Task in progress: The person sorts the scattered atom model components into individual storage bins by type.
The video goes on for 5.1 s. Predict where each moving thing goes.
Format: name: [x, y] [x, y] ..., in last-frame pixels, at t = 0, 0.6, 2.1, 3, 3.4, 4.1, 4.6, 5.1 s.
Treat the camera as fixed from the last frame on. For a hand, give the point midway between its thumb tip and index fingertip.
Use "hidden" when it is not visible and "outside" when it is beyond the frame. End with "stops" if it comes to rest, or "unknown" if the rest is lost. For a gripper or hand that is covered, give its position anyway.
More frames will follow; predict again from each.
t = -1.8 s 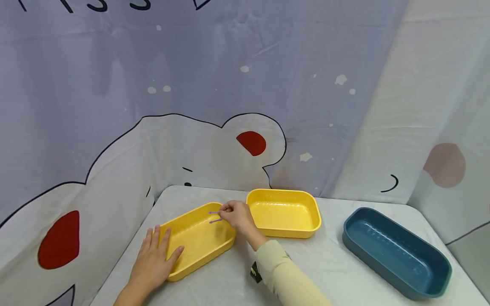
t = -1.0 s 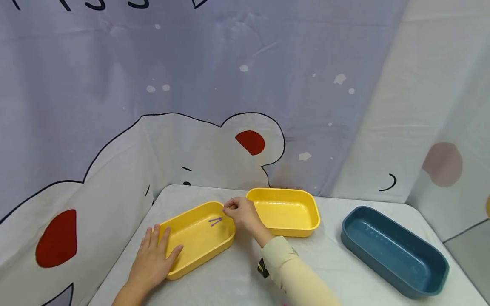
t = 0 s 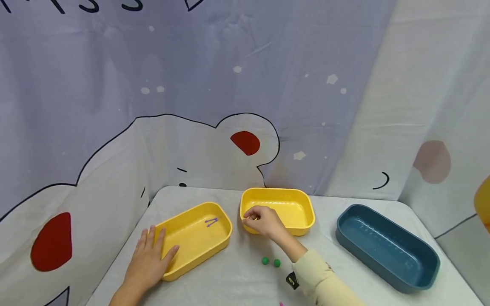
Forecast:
right hand: [242, 219] [261, 230] [301, 265] [304, 280] [303, 282] [302, 283] [301, 282] [301, 275]

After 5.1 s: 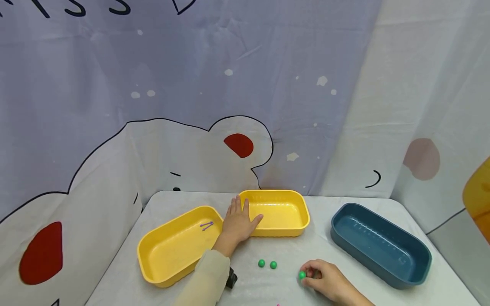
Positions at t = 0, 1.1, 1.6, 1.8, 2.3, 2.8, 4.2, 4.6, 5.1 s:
green atom ball: [302, 275] [293, 233] [288, 221] [286, 218] [282, 211] [280, 206] hidden hidden hidden
right hand: [297, 276] [288, 234] [284, 221] [282, 218] [278, 211] [277, 208] [278, 228] [280, 239] [275, 250]

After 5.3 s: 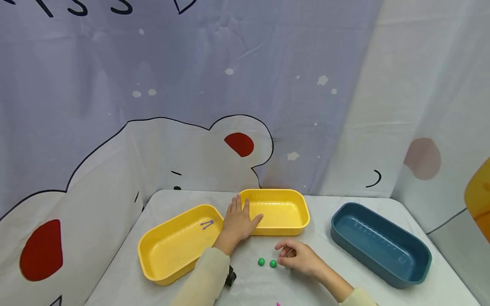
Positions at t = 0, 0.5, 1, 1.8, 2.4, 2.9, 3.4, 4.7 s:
green atom ball: [273, 263] [273, 263] [273, 263] [272, 264] [275, 261] [278, 254] [280, 244] [280, 221]
right hand: [273, 253] [271, 258] [270, 262] [269, 264] [272, 262] [274, 255] [276, 244] [276, 222]

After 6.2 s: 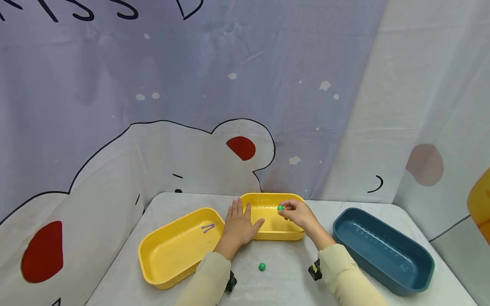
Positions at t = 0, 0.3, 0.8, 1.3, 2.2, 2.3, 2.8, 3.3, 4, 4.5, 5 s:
right hand: [276, 208] [277, 207] [278, 206] [280, 200] [278, 213] [277, 216] [276, 228] [271, 239] [266, 250] [261, 258] [260, 263]

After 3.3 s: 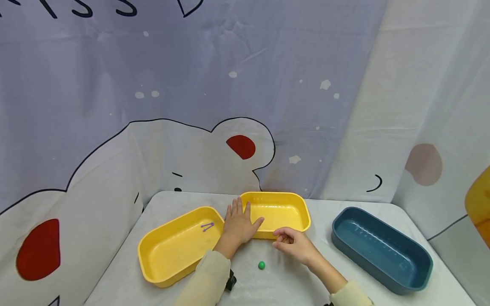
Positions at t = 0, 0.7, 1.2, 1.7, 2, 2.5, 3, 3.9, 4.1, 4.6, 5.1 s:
green atom ball: [261, 265] [261, 265] [261, 265] [261, 265] [261, 265] [262, 265] [262, 265] [264, 259] [266, 256] [269, 245] [272, 235]
right hand: [271, 238] [265, 249] [261, 257] [260, 262] [258, 263] [257, 265] [258, 266] [260, 260] [261, 256] [265, 246] [268, 235]

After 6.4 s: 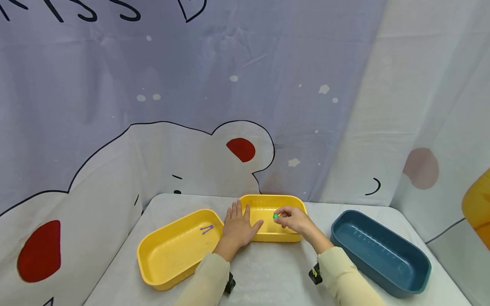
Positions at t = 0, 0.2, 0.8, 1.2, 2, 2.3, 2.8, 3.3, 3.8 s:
green atom ball: [276, 217] [277, 215] [279, 211] [281, 209] [265, 210] [265, 210] [265, 210] hidden hidden
right hand: [272, 217] [273, 216] [274, 212] [276, 210] [280, 208] [284, 208] [293, 209] [304, 213] [320, 220]

